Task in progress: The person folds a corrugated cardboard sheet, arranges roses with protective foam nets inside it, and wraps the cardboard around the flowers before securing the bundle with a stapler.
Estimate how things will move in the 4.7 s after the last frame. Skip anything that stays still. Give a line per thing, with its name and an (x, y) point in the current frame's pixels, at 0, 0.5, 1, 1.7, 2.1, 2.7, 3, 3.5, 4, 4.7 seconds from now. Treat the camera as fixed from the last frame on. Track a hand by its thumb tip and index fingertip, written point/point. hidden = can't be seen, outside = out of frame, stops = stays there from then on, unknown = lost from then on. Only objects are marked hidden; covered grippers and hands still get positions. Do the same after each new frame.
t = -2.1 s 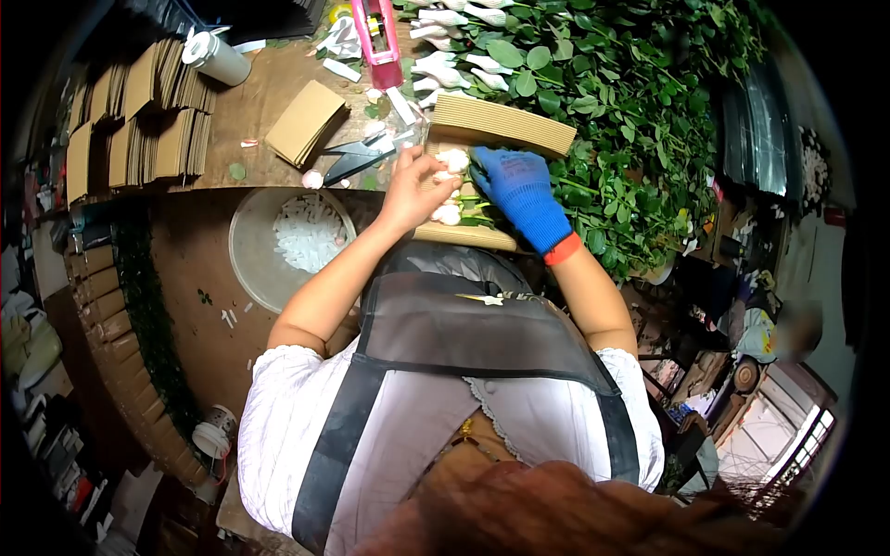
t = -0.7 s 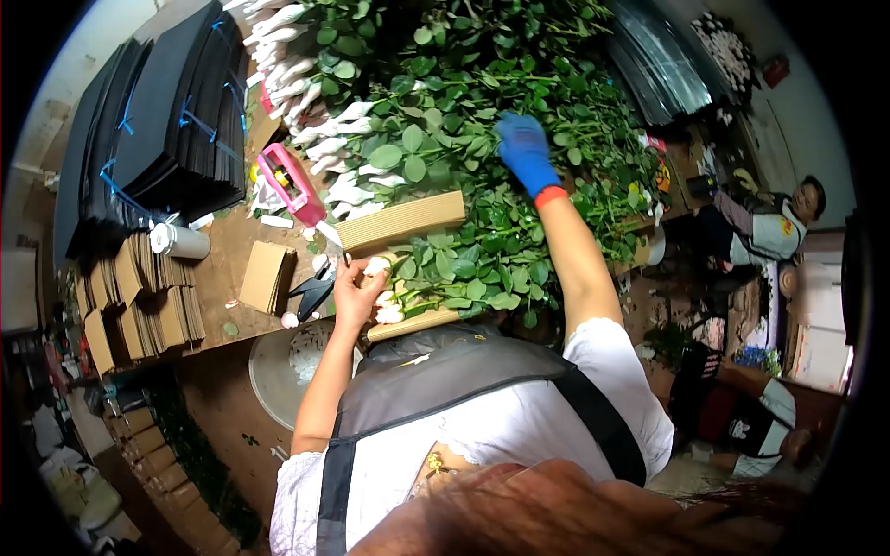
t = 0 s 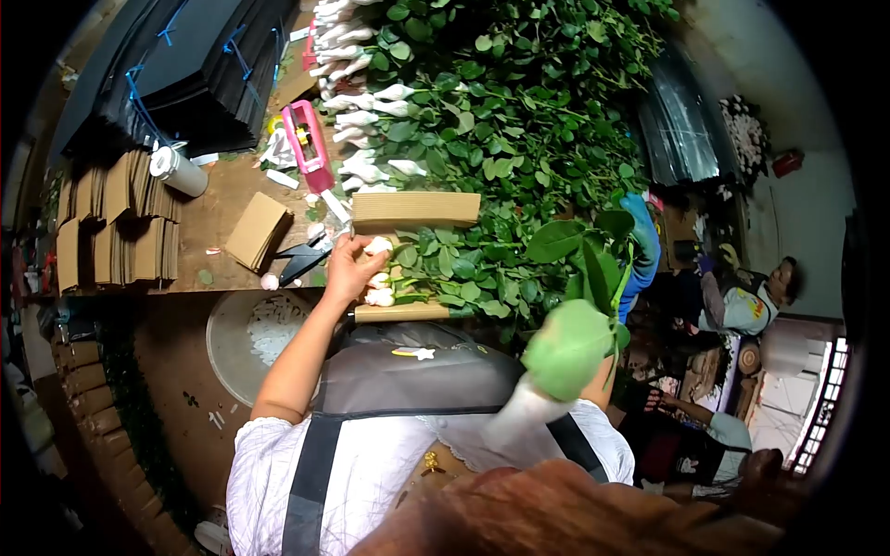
long-stemmed pale pink rose: (587, 285) (590, 336) (480, 251) (393, 236) (383, 235) (381, 235) (378, 235) (378, 235) hidden hidden
white foam net sleeve: (523, 413) (529, 479) hidden hidden hidden hidden hidden hidden hidden hidden
small cardboard divider: (256, 229) (256, 229) (256, 229) (256, 229) (256, 229) (256, 229) (256, 229) (261, 219) (351, 250) (402, 275)
left hand: (384, 255)/(374, 246) (386, 256)/(378, 245) (385, 258)/(377, 246) (385, 255)/(376, 247) (385, 255)/(375, 244) (381, 254)/(371, 243) (286, 255)/(266, 239) (260, 249)/(237, 220) (336, 287)/(299, 234) (389, 300)/(402, 239)
right hand: (632, 251)/(628, 216) (623, 277)/(619, 245) (564, 253)/(567, 235) (427, 260)/(417, 238) (406, 252)/(392, 227) (402, 253)/(392, 228) (430, 280)/(425, 249) (408, 285)/(401, 258) (352, 280)/(354, 260) (403, 268)/(421, 276)

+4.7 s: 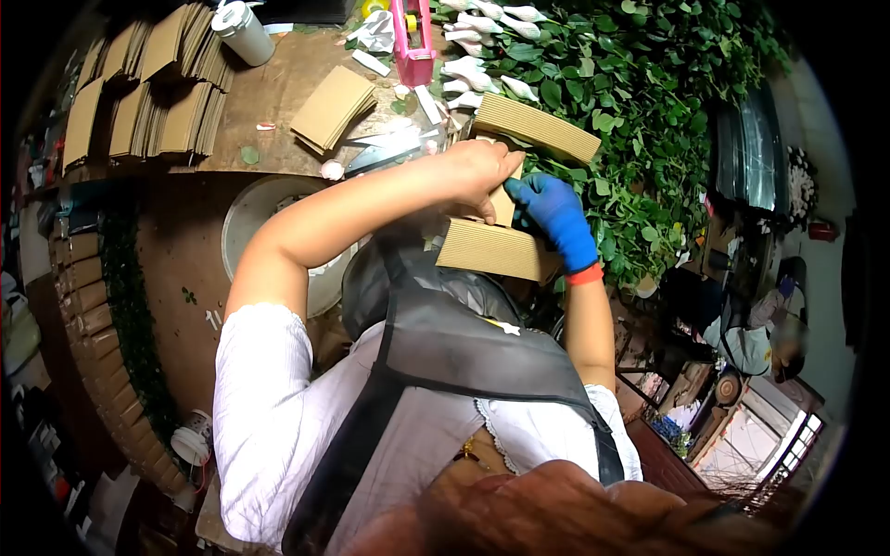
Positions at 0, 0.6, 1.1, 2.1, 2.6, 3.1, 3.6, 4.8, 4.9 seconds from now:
corrugated cardboard wrap: (535, 133) (535, 133) (529, 173) (519, 178) (511, 176) (503, 175) stops
small cardboard divider: (503, 195) (503, 180) (497, 145) hidden hidden hidden hidden hidden hidden
black and silver stapler: (381, 149) (381, 149) (381, 149) (381, 149) (395, 142) (441, 169) (413, 176) (433, 191) (433, 176)
left hand: (486, 217)/(516, 158) (488, 198)/(511, 153) (489, 206)/(509, 183) (482, 227)/(490, 200) (384, 164)/(378, 140) (408, 194)/(432, 165) (388, 198)/(392, 174) (418, 207)/(422, 190) (419, 199)/(419, 190)
right hand: (511, 187)/(522, 202) (526, 260)/(550, 223) (515, 175)/(519, 162) (513, 200)/(501, 175) unknown

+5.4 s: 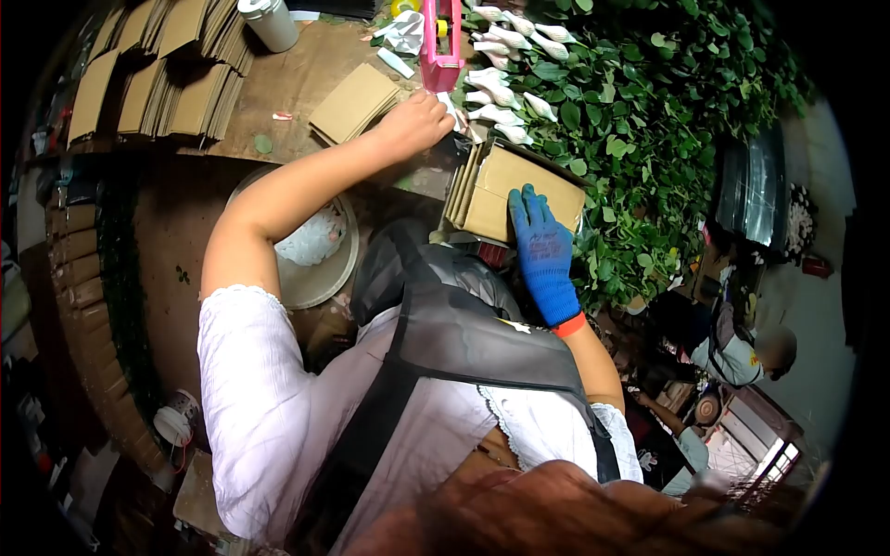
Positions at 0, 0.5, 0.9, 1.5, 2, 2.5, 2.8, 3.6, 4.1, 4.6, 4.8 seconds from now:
corrugated cardboard wrap: (517, 190) (531, 201) (566, 210) (547, 214) (545, 213) (582, 224) (529, 203) stops
black and silver stapler: (455, 122) (477, 170) (500, 226) (619, 248) (567, 251) (538, 221) (444, 138) (411, 141) stops
left hand: (435, 126)/(440, 120) (431, 129)/(444, 120) (526, 270)/(520, 201) (539, 245)/(572, 202) (540, 243)/(570, 206) (541, 239)/(538, 213) (444, 149)/(450, 106) (444, 49)/(443, 68) (519, 163)/(497, 169) (464, 119)/(446, 111) (446, 54)/(433, 62)
right hand: (526, 226)/(519, 191) (525, 231)/(524, 195) (484, 255)/(524, 190) (591, 263)/(602, 246) (556, 277)/(572, 265) (565, 267)/(568, 238) (582, 229)/(589, 209) (570, 259)/(573, 242) (572, 262)/(575, 243) (561, 243)/(561, 223) (533, 217)/(531, 192)

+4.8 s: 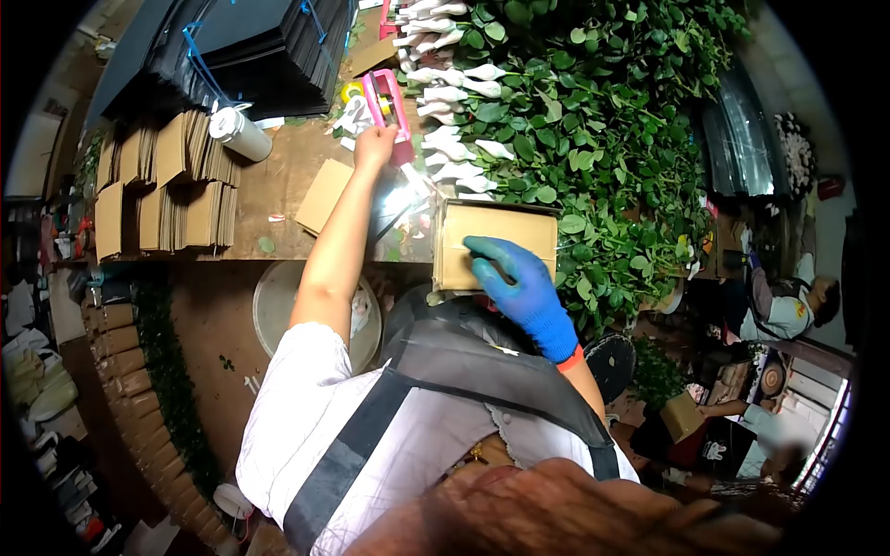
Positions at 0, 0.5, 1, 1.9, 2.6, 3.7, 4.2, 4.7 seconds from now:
corrugated cardboard wrap: (496, 246) (504, 246) (504, 246) (504, 246) (504, 246) (593, 284) (662, 501) (655, 501)
left hand: (396, 128)/(388, 139) (410, 228)/(422, 242) (412, 162)/(416, 167) (548, 202)/(549, 189) (541, 217)/(539, 199) (532, 286)/(558, 259) (630, 533)/(682, 511) (631, 500)/(668, 486)
right hand: (482, 266)/(475, 244) (429, 227)/(419, 230) (428, 232)/(422, 243) (530, 276)/(524, 267) (514, 315)/(512, 308) (640, 373)/(655, 346) (664, 517)/(686, 497) (644, 524)/(661, 510)

